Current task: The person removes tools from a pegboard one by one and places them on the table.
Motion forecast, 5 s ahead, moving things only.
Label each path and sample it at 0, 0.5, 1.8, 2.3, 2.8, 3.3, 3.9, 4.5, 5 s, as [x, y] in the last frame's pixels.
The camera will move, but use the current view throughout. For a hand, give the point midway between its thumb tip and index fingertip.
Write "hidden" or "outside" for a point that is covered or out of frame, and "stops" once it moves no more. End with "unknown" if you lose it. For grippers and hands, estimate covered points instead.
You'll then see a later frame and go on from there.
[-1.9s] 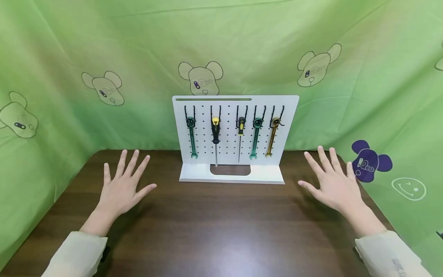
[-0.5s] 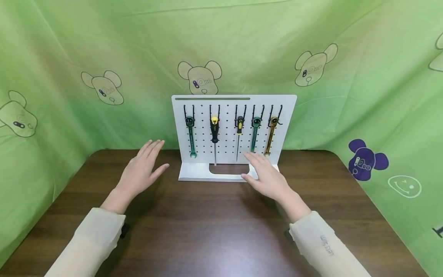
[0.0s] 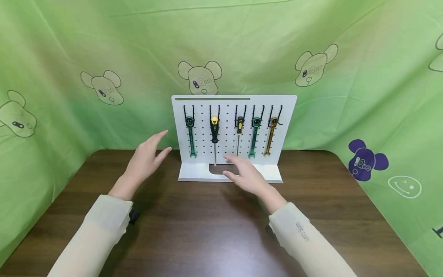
left hand: [181, 139] [188, 129] [200, 129] [201, 128] [201, 128] [201, 128] [201, 129] [200, 130] [198, 131]
right hand: [235, 163] [222, 161] [208, 157] [206, 162] [206, 163] [207, 163] [207, 164] [207, 166] [206, 168]

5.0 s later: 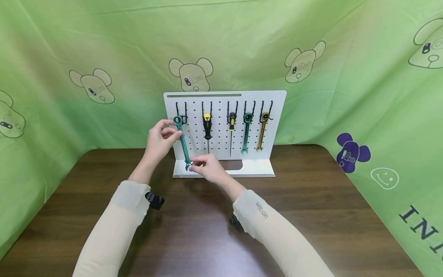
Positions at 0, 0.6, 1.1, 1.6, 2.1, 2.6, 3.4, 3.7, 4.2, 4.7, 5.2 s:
green combination wrench: [183, 142] [183, 145] [184, 147] [186, 153] [186, 166] [185, 176] [188, 186] [189, 191] [193, 200] [193, 204] [194, 206]
left hand: [191, 128] [190, 130] [193, 130] [195, 133] [195, 142] [195, 152] [198, 163] [199, 169] [203, 178] [204, 182] [206, 185]
right hand: [199, 165] [198, 169] [197, 174] [198, 182] [200, 195] [200, 207] [204, 215] [205, 220] [211, 226] stops

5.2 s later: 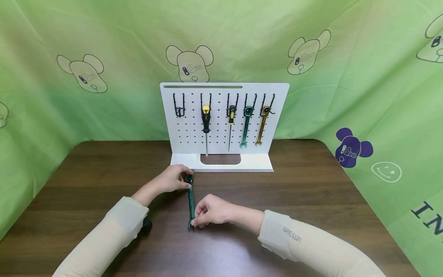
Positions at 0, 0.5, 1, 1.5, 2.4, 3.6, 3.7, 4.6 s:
left hand: [204, 180] [203, 181] [201, 176] [198, 160] [210, 127] [218, 124] stops
right hand: [208, 224] [207, 222] [213, 208] [224, 177] [222, 153] [218, 155] stops

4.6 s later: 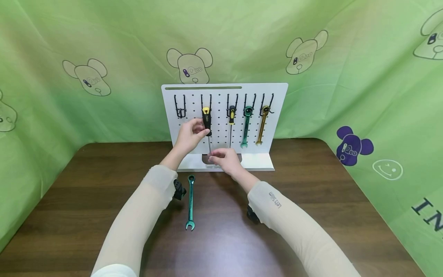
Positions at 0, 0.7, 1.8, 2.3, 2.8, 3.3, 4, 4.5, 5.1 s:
large black and yellow screwdriver: [208, 133] [209, 134] [208, 137] [209, 138] [208, 138] [208, 139] [210, 145] [208, 151] [209, 160]
left hand: [218, 126] [218, 127] [218, 129] [219, 130] [218, 130] [219, 131] [221, 137] [218, 136] [219, 139]
right hand: [220, 156] [221, 159] [221, 162] [220, 163] [221, 163] [221, 165] [221, 173] [220, 180] [222, 191]

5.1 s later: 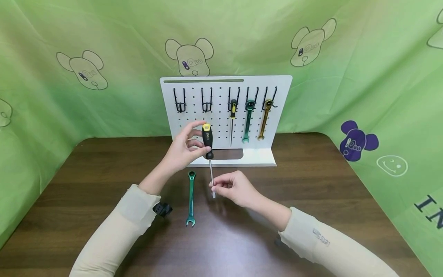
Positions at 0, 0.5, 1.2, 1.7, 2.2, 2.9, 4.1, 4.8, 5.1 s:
large black and yellow screwdriver: [210, 157] [211, 167] [210, 182] [210, 188] [209, 190] [210, 195] stops
left hand: [220, 136] [222, 146] [222, 159] [221, 166] [222, 169] [221, 174] [221, 152] [231, 119] [235, 115]
right hand: [224, 188] [225, 199] [226, 212] [225, 218] [226, 219] [226, 221] [243, 183] [248, 149] [246, 144]

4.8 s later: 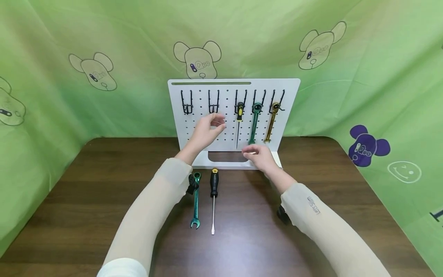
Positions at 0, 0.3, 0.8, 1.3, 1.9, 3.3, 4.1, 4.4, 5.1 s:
small gray and yellow screwdriver: [239, 123] [239, 123] [239, 123] [240, 124] [241, 127] [242, 131] [244, 133] stops
left hand: [237, 121] [241, 117] [250, 117] [251, 117] [252, 118] [254, 122] stops
right hand: [254, 152] [251, 147] [249, 147] [249, 150] [251, 152] [253, 157] [255, 161] [256, 162] [257, 165]

